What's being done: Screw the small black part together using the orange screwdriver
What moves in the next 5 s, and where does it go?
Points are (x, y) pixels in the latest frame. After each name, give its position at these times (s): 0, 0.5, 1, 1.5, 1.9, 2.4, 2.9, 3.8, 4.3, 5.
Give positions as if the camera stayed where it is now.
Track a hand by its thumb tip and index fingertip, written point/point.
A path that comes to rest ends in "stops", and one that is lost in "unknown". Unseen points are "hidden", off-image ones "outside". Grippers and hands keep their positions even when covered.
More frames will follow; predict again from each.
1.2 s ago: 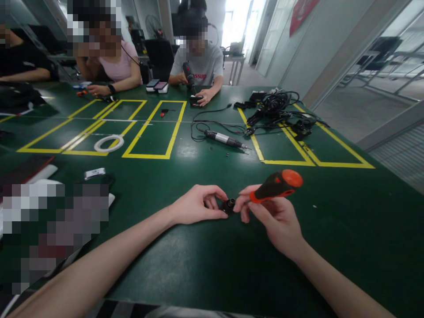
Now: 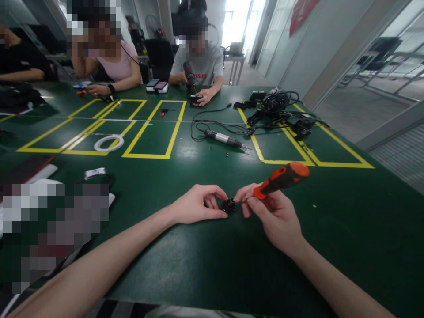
orange and black screwdriver: (270, 185) (271, 186) (267, 175) (266, 184) (273, 189) (266, 190) (267, 184) (267, 193) (268, 193) (265, 189)
right hand: (248, 196)/(246, 202) (246, 197)/(246, 204) (249, 194)/(241, 193) (249, 195)/(242, 201) (244, 199)/(247, 206) (240, 201)/(243, 204) (242, 201)/(244, 201) (245, 201)/(244, 204) (239, 204)/(244, 208) (241, 200)/(242, 208)

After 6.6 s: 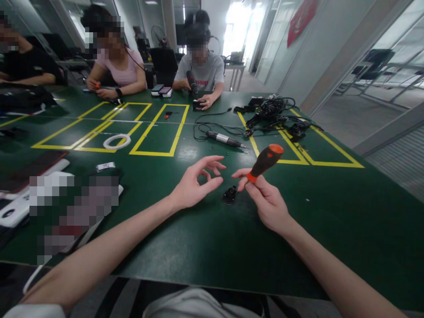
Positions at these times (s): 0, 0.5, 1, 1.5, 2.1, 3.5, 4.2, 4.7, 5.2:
orange and black screwdriver: (260, 168) (260, 169) (249, 167) (238, 165) (232, 167) hidden hidden (229, 155) (228, 154)
small black part: (230, 195) (230, 195) (243, 200) (234, 197) (233, 197) (229, 193) (223, 191) stops
right hand: (246, 182)/(237, 193) (248, 182)/(238, 193) (241, 187)/(226, 191) (228, 203)/(220, 192) (224, 201)/(221, 191) (225, 199)/(218, 187) (218, 196)/(216, 189) (220, 196)/(219, 192) (221, 197)/(216, 187)

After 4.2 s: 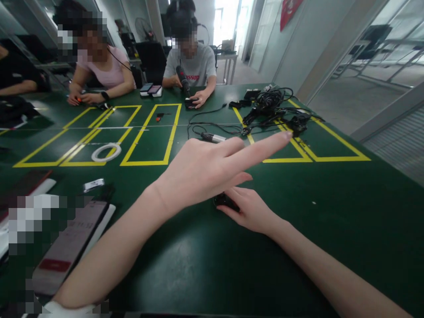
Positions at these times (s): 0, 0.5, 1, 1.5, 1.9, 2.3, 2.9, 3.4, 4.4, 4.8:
orange and black screwdriver: hidden (227, 171) (226, 171) (225, 170) (225, 174) (220, 179) (219, 169) (215, 169) (225, 166) (219, 173)
small black part: (225, 201) (228, 204) (227, 204) (229, 203) (230, 203) (233, 206) (226, 201) stops
left hand: (242, 171)/(271, 146) (232, 172)/(277, 151) (228, 172)/(283, 148) (227, 174)/(275, 155) (231, 175)/(264, 165) (231, 180)/(264, 164) (230, 172)/(260, 159) (237, 169)/(242, 151) (232, 168)/(275, 147) (233, 169)/(254, 154)

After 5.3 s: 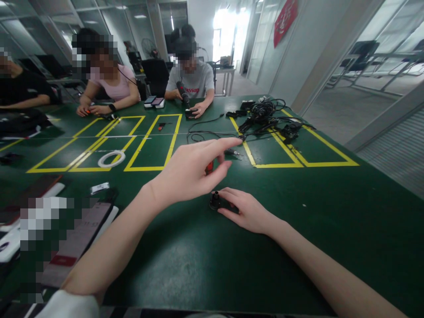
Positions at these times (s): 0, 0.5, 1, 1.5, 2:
orange and black screwdriver: (210, 168) (212, 169) (214, 170) (214, 176) (211, 175)
left hand: (225, 168)/(245, 144) (235, 179)/(238, 161) (222, 173)/(253, 154) (221, 172)/(247, 154) (232, 174)/(219, 169)

